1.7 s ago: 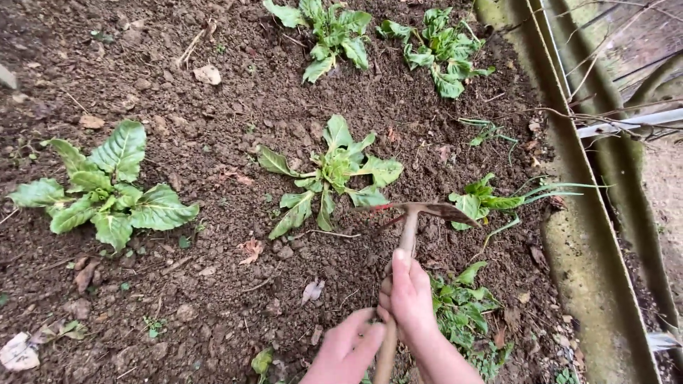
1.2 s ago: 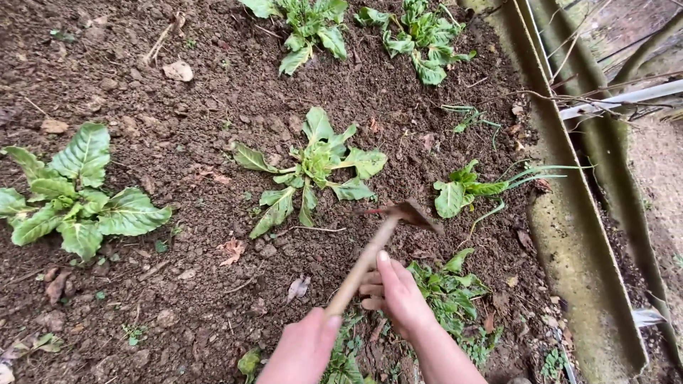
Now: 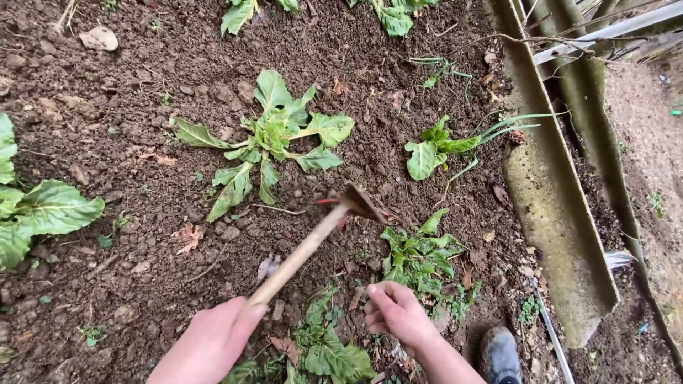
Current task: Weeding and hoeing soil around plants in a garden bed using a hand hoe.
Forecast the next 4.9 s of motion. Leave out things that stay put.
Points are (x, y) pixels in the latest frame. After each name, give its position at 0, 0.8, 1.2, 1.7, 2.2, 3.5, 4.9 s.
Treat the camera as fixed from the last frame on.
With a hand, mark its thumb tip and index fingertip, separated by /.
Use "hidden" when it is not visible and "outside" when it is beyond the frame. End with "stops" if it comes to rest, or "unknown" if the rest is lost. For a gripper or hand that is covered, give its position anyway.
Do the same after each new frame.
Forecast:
wooden-handled hand hoe: (305, 250) (413, 267) (414, 265) (410, 263) (358, 296) (426, 229) (395, 259)
left hand: (265, 306)/(254, 338) (336, 340)/(323, 331) (319, 300)/(325, 288) (353, 353)/(343, 296) (349, 383)/(339, 329) (349, 338)/(328, 306) (254, 342)/(250, 340)
right hand: (372, 289)/(365, 298) (403, 289)/(403, 304) (402, 285)/(403, 300) (403, 275)/(393, 291) (358, 313)/(349, 335) (415, 237)/(411, 253) (390, 282)/(393, 301)

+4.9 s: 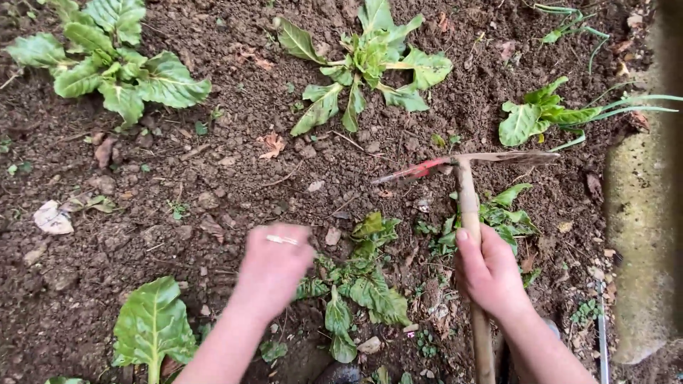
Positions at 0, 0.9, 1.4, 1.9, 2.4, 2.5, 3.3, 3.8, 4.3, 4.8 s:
wooden-handled hand hoe: (470, 215) (461, 214) (462, 215) (462, 217) (459, 219) (463, 221) (467, 220) (470, 220) (463, 221) (421, 226)
left hand: (311, 257)/(308, 254) (354, 263)/(351, 222) (345, 250)/(354, 200) (296, 255)/(316, 219) (347, 289)/(330, 236) (342, 299)/(317, 279) (274, 206)/(275, 200) (364, 252)/(357, 255) (352, 242)/(350, 237) (257, 204)/(258, 210)
right hand: (458, 237)/(457, 256) (448, 236)/(450, 256) (450, 234)/(451, 256) (450, 238)/(456, 259) (447, 241)/(449, 262) (452, 243)/(453, 262) (454, 242)/(457, 263) (453, 243)/(458, 263) (447, 238)/(451, 258) (375, 235)/(369, 227)

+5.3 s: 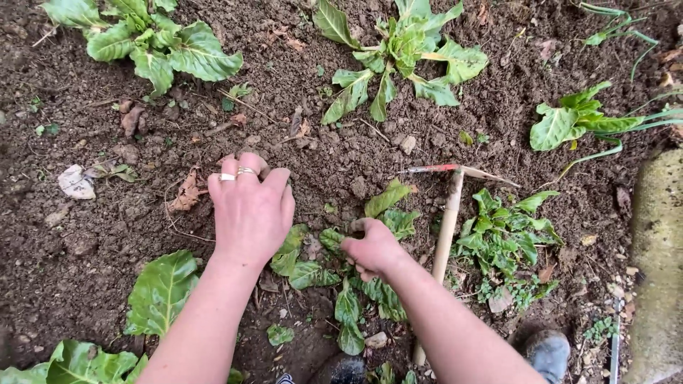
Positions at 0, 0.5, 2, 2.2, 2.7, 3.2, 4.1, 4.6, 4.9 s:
wooden-handled hand hoe: (448, 224) (448, 224) (448, 224) (448, 224) (459, 231) (522, 202) (535, 172) (548, 194) (534, 206)
wilted leafy chard plant: (341, 267) (341, 267) (341, 267) (341, 267) (341, 267) (341, 253) (366, 250) (348, 268) (280, 244)
left hand: (281, 189)/(281, 185) (302, 197)/(302, 189) (299, 258)/(292, 252) (269, 241)/(281, 245) (279, 182)/(294, 212) (407, 260)/(392, 269) (374, 194)/(375, 183) (332, 247)/(335, 248) (221, 231)/(233, 209)
right hand: (347, 248)/(355, 233) (342, 245)/(345, 235) (448, 239)/(462, 236) (435, 248)/(465, 239) (443, 259)/(447, 260) (472, 247)/(472, 262) (485, 235)/(471, 247) (487, 256)/(488, 266) (480, 261)/(481, 272)

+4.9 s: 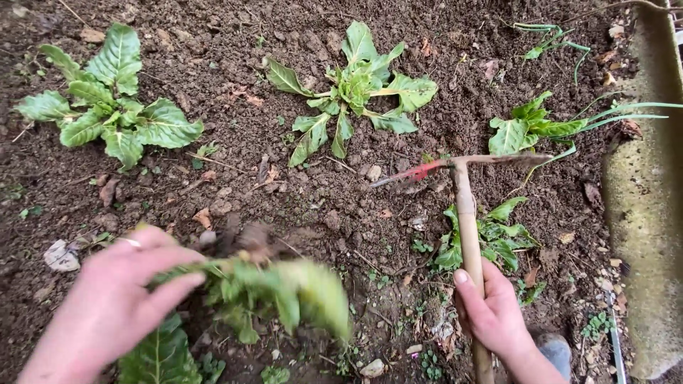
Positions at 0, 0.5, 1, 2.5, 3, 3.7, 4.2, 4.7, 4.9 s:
wooden-handled hand hoe: (468, 228) (458, 215) (375, 244) (349, 204) (358, 232) (339, 226) (351, 217) (353, 232) (338, 274)
wilted leafy chard plant: (261, 288) (105, 212) (119, 226) stops
left hand: (200, 285)/(211, 262) (22, 224)/outside (336, 340)/(337, 335) (264, 320)/(276, 325) (255, 313)/(266, 314) (252, 319)/(263, 310) (255, 317)/(264, 308) (245, 323)/(254, 312) (247, 318)/(258, 309)
right hand: (457, 277)/(459, 287) (454, 268)/(453, 278) (387, 272)/(385, 298) (359, 232)/(360, 248) (372, 262)/(375, 279) (353, 257)/(361, 264) (356, 254)/(359, 259) (359, 264)/(359, 283) (341, 300)/(345, 316)

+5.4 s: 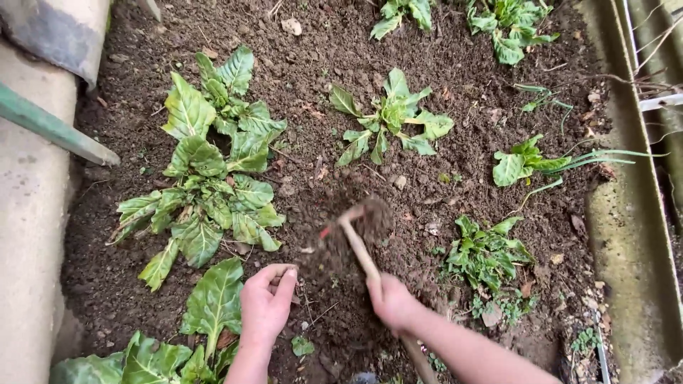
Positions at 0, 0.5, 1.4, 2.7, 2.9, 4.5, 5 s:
wooden-handled hand hoe: (365, 260) (369, 253) (384, 202) (399, 244) (394, 234) (434, 295) (497, 274)
wilted leafy chard plant: (200, 194) (200, 194) (200, 194) (200, 194) (200, 194) (218, 189) (315, 304)
left hand: (292, 273)/(300, 269) (291, 274)/(297, 267) (280, 264)/(285, 261) (286, 263)/(291, 257) (292, 260)/(296, 254) (218, 199)/(178, 183) (274, 273)/(297, 248)
right hand: (367, 277)/(366, 301) (373, 276)/(373, 292) (383, 228)/(382, 244) (409, 273)/(411, 291) (394, 265)/(394, 280) (437, 322)/(441, 305) (508, 310)/(503, 305)

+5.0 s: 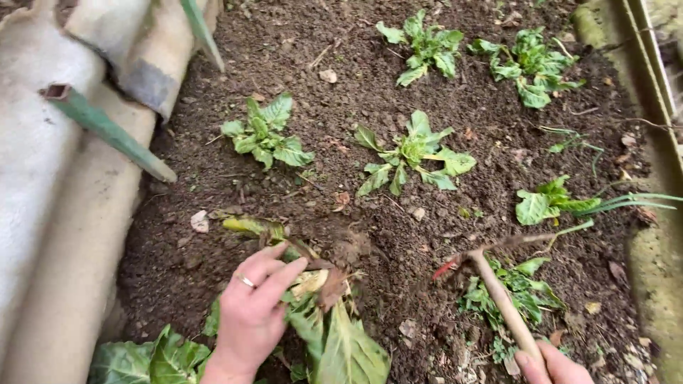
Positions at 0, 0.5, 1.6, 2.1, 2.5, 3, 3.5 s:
wooden-handled hand hoe: (508, 311) (535, 301) (476, 282) (460, 260) stops
wilted leafy chard plant: (315, 315) (372, 240) (355, 248) (362, 251) (361, 248) (356, 243) (367, 257)
left hand: (281, 281)/(301, 259) (352, 250)/(336, 235) (391, 291)/(424, 260) (361, 253)/(372, 245) (358, 246)/(364, 237) (360, 273)/(384, 247) (365, 242)/(357, 222)
right hand: (520, 352)/(517, 347) (532, 339)/(537, 358) (462, 301)/(456, 314) (378, 308)/(430, 289) (376, 276)/(400, 253) (406, 259)/(411, 231) (396, 238)/(390, 209)

